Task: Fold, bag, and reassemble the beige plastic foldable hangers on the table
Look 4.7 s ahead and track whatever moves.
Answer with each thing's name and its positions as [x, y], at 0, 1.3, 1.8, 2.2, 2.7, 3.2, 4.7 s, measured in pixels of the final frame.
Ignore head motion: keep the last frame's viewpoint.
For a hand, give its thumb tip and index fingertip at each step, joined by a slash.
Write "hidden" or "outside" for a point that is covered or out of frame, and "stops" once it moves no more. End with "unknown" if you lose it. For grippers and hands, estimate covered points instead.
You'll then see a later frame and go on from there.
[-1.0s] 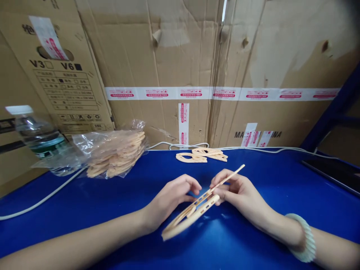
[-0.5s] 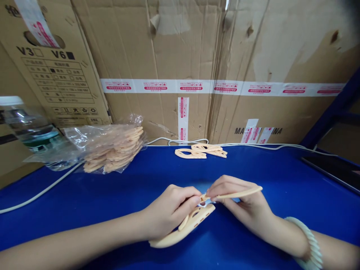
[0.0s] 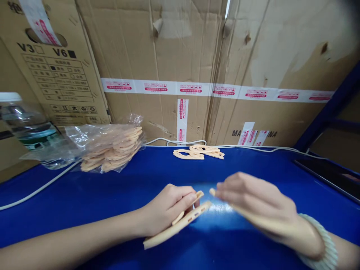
beige foldable hanger body: [175, 227] [186, 201] [185, 195] [183, 197] [175, 192] stops
beige hanger end piece: [247, 214] [221, 175] [221, 175] [221, 175] [221, 175] [221, 175] [241, 177]
beige curved hanger arm: hidden [204, 184] [227, 188] [230, 189] [216, 173] [203, 176] [216, 181]
beige hanger hook: hidden [196, 194] [197, 190] [196, 190] [186, 183] stops
left hand: [199, 192]/[194, 210] [198, 183]/[200, 190] [194, 179]/[197, 193] [194, 178]/[193, 194] [189, 168]/[180, 183] stops
right hand: [232, 194]/[217, 200] [208, 212]/[200, 214] [212, 201]/[209, 212] [213, 207]/[213, 220] [219, 192]/[207, 196] [220, 197]/[213, 201] [246, 188]/[239, 183]

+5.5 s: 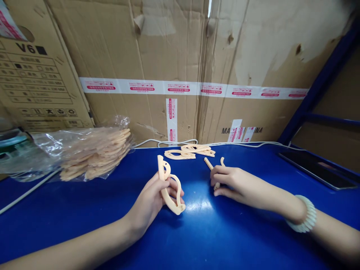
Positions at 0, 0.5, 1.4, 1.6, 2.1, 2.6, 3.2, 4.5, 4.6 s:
beige foldable hanger body: [165, 192] [178, 194] [178, 182] [181, 188] [193, 209] [183, 197] [160, 198] [181, 206] [180, 206]
beige hanger end piece: hidden [187, 180] [213, 186] [220, 208] [213, 212] [208, 193] [223, 171] stops
beige hanger hook: [179, 185] [185, 201] [178, 217] [179, 217] [176, 227] [173, 238] [177, 202] [211, 187] [209, 187]
left hand: [177, 179]/[174, 184] [189, 190]/[188, 185] [179, 184]/[183, 183] [182, 190]/[188, 187] [192, 213]/[181, 218] [186, 192]/[181, 209] [172, 168]/[171, 176] [195, 212]/[191, 219] [191, 212]/[190, 222]
right hand: [214, 190]/[213, 191] [207, 228]/[182, 213] [207, 181]/[208, 177] [203, 191]/[202, 195] [196, 211]/[208, 233] [214, 196]/[212, 207] [235, 172]/[219, 176] [201, 220]/[198, 218] [197, 226]/[198, 224]

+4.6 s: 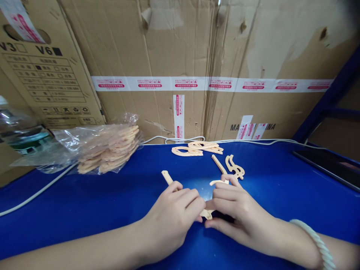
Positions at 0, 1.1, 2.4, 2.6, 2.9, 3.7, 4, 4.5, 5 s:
beige foldable hanger body: [188, 201] [180, 189] [177, 172] [176, 172] [176, 169] [174, 171] [172, 169] [175, 180] [175, 180]
beige hanger end piece: [237, 167] [237, 167] [234, 168] [233, 169] [228, 160] [237, 165] stops
beige hanger end piece: [231, 167] [231, 167] [228, 167] [228, 165] [226, 161] [233, 163] stops
beige hanger hook: [218, 184] [206, 179] [204, 172] stops
left hand: [199, 208]/[198, 217] [192, 204]/[205, 207] [190, 196]/[192, 201] [190, 196]/[192, 200] [186, 192]/[190, 194] [186, 193]/[193, 198] [184, 192]/[194, 193] [188, 155]/[189, 148] [187, 154]/[189, 149]
right hand: [206, 221]/[207, 219] [211, 195]/[201, 187] [233, 177]/[230, 177] [234, 171]/[229, 171] [226, 182]/[223, 187] [235, 174]/[233, 172] [234, 167]/[231, 163] [233, 159]/[229, 161] [235, 159]/[232, 161]

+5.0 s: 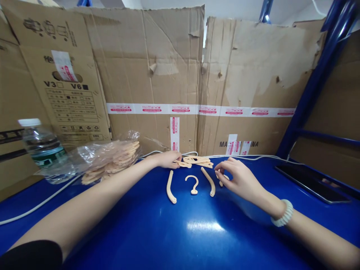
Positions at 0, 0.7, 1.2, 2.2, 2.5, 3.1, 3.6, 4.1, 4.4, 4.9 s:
beige foldable hanger body: [182, 164] [190, 218] [173, 213] [162, 208] [174, 207] [167, 243] [167, 256] [160, 230] [160, 225] [164, 225]
beige hanger end piece: hidden hidden [190, 211] [220, 168] [214, 183] [215, 203] [226, 248] [232, 153] [225, 179] [214, 172]
beige curved hanger arm: hidden hidden [179, 227] [191, 205] hidden hidden hidden hidden hidden [177, 227]
beige hanger hook: hidden hidden [178, 218] [173, 193] hidden hidden hidden hidden hidden hidden
left hand: [181, 168]/[183, 163] [181, 219]/[190, 211] [174, 206]/[179, 216] [160, 186]/[169, 195] [178, 214]/[174, 214] [188, 217]/[187, 229] [187, 221]/[179, 241] [182, 200]/[186, 213] [180, 197]/[183, 204] [179, 200]/[183, 196]
right hand: [217, 171]/[216, 174] [191, 206]/[188, 217] [194, 198]/[188, 218] [206, 177]/[212, 182] [195, 200]/[202, 198] [194, 211]/[190, 213] [198, 233]/[188, 232] [221, 166]/[225, 167] [225, 181]/[221, 173] [189, 243]/[173, 240]

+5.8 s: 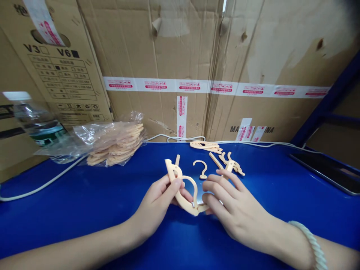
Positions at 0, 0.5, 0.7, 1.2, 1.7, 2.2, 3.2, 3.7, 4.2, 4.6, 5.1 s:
beige foldable hanger body: [180, 195] [180, 194] [173, 192] [175, 195] [176, 195] [177, 193] [181, 182] [184, 175] [195, 196] [196, 201] [190, 202]
beige curved hanger arm: [225, 176] [231, 180] [234, 177] [212, 165] [214, 164] [214, 163] [216, 167] stops
beige hanger end piece: hidden hidden hidden hidden hidden hidden [188, 167] [207, 179] [225, 215] [233, 226] [207, 214]
beige hanger hook: [193, 187] [194, 186] [186, 183] [189, 186] [190, 186] [192, 186] [201, 190] [197, 206] [180, 223] [180, 231] [177, 245]
left hand: [187, 177]/[186, 187] [186, 175]/[183, 186] [180, 170]/[178, 184] [183, 172]/[180, 186] [184, 172]/[182, 186] [185, 173]/[187, 180] [187, 183]/[190, 179] [183, 180]/[189, 176] [189, 198]/[195, 192] [195, 203]/[187, 207] [193, 202]/[183, 214]
right hand: [209, 201]/[205, 204] [214, 200]/[213, 212] [222, 186]/[213, 194] [218, 179]/[213, 179] [217, 179]/[214, 176] [217, 179]/[215, 182] [212, 206]/[200, 202] [218, 186]/[209, 179] [207, 195]/[210, 193] [203, 201]/[207, 220] [209, 219]/[218, 236]

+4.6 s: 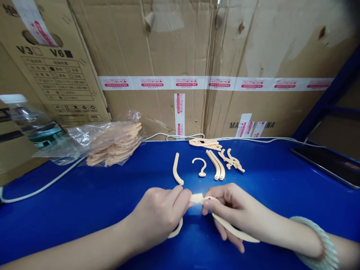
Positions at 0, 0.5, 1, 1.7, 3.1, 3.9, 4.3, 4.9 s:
beige foldable hanger body: [175, 170] [175, 170] [175, 170] [175, 170] [175, 170] [175, 170] [173, 163] [170, 160]
beige foldable hanger body: [194, 199] [188, 200] [160, 215] [175, 201] [182, 207] [168, 166] [168, 163] [171, 161]
beige hanger end piece: [229, 224] [203, 212] [238, 142] [228, 162] stops
beige hanger hook: [178, 229] [175, 242] [171, 208] [190, 186] [209, 219] [212, 186] [203, 169] [197, 166]
left hand: [192, 201]/[185, 205] [190, 200]/[182, 212] [183, 177]/[181, 193] [179, 170]/[175, 179] [183, 220]/[191, 235] [171, 179]/[182, 184] [180, 192]/[188, 178] [180, 192]/[186, 180]
right hand: [200, 199]/[205, 217] [206, 217]/[216, 234] [238, 143]/[233, 146] [205, 220]/[190, 206] [197, 241]/[200, 235] [204, 197]/[203, 191] [205, 174]/[198, 170] [220, 168]/[209, 159]

